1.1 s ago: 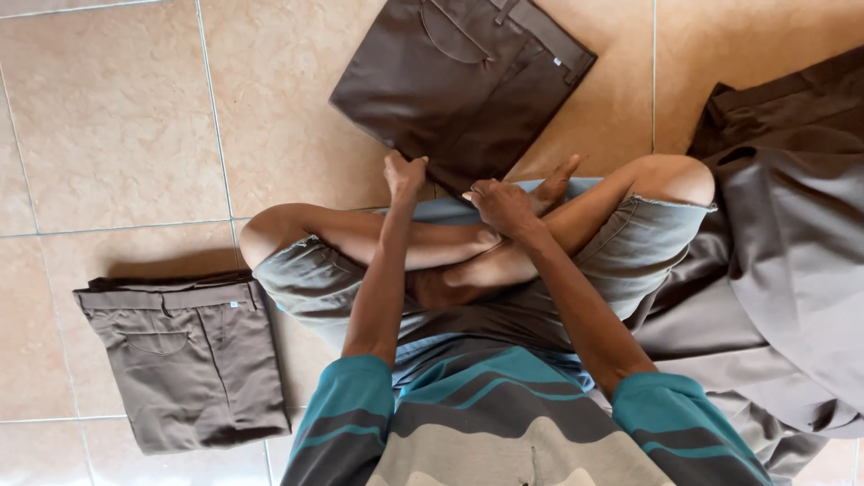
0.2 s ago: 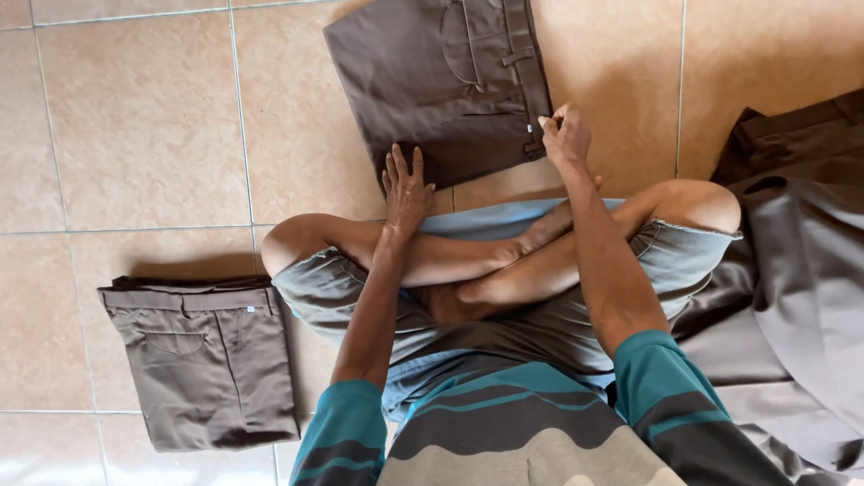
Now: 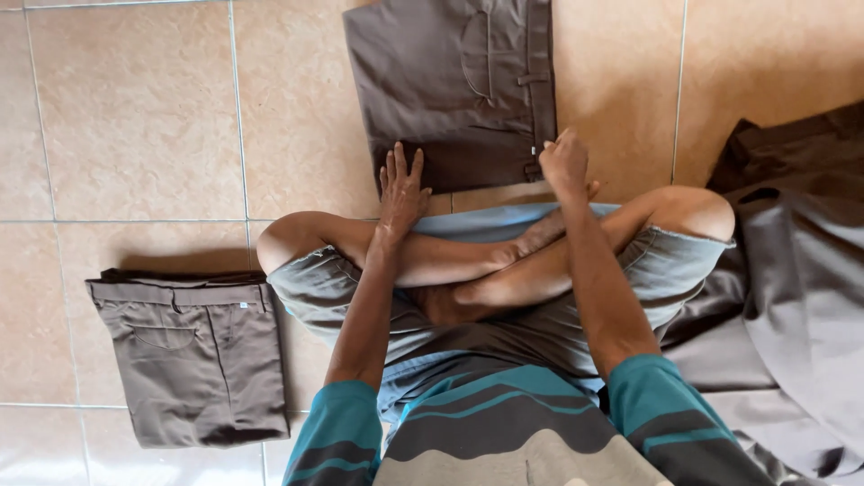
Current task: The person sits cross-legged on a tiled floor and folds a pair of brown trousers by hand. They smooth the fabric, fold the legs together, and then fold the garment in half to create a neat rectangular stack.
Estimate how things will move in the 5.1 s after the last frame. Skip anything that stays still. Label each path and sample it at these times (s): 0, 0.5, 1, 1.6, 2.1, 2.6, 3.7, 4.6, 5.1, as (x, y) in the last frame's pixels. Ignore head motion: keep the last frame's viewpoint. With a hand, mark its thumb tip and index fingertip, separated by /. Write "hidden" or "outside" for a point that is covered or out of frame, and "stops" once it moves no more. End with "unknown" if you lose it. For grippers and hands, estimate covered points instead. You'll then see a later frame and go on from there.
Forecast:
folded brown trousers: (455, 92) (451, 97) (454, 105) (454, 105) (454, 105) (465, 105) (333, 126) (180, 364) (195, 362)
left hand: (428, 189)/(420, 147) (421, 170)/(410, 149) (371, 137)/(360, 140) (402, 143)/(383, 111) (380, 123)/(345, 108) (392, 124)/(341, 104) (235, 166)/(200, 160) (190, 432)/(205, 427) (213, 426)/(220, 430)
right hand: (547, 136)/(560, 134) (498, 137)/(510, 107) (530, 118)/(556, 93) (510, 127)/(537, 95) (528, 106)/(567, 88) (517, 115)/(565, 94) (395, 65)/(425, 63) (211, 300)/(189, 269) (231, 295)/(205, 281)

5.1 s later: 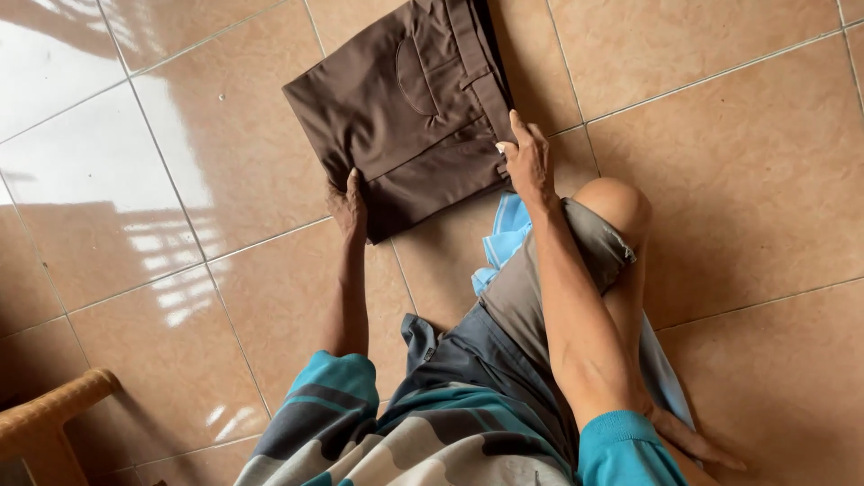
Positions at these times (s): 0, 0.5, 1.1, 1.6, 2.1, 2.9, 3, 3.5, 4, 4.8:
folded brown trousers: (402, 119) (477, 153) stops
loose brown trousers: outside outside outside outside outside outside outside (722, 314) (769, 281) (741, 248)
left hand: (352, 169)/(342, 172) (407, 143)/(345, 132) outside outside outside outside outside (682, 293)/(674, 284) (766, 213)/(736, 202) (676, 240)/(676, 232)
right hand: (502, 144)/(512, 113) (598, 131)/(641, 98) outside outside outside outside outside outside (836, 420)/outside (732, 306)/(779, 304)

